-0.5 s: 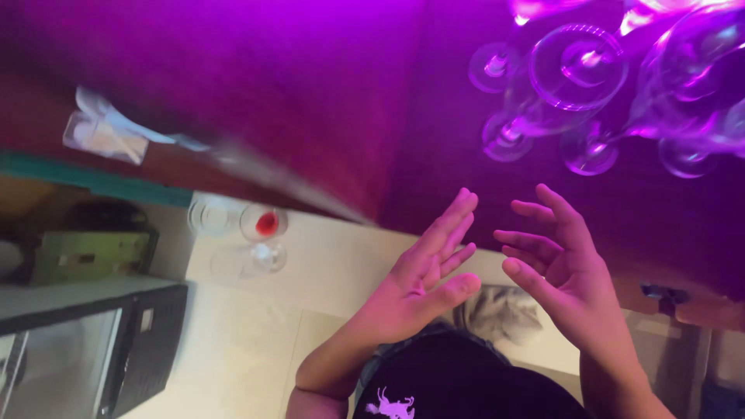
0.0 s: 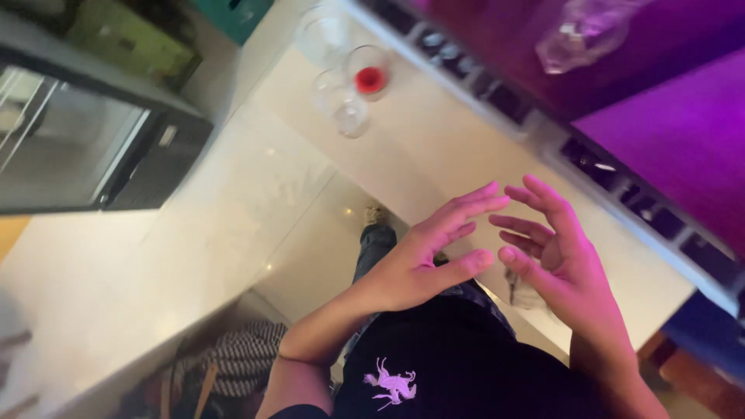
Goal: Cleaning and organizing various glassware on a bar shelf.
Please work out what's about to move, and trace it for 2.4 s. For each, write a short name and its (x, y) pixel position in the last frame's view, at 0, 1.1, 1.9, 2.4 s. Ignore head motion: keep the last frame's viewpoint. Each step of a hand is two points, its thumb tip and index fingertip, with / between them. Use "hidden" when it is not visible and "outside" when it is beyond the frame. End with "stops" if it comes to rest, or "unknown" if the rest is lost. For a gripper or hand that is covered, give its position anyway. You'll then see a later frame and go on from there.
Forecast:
clear empty stemmed glass: (340, 101) (328, 112) (370, 150) (481, 214)
left hand: (488, 261)/(504, 198) (296, 124)/(312, 110) (349, 160)/(362, 143) (434, 209)/(454, 181)
right hand: (504, 252)/(526, 178) (339, 169)/(371, 120) (354, 181)/(393, 146) (442, 232)/(502, 195)

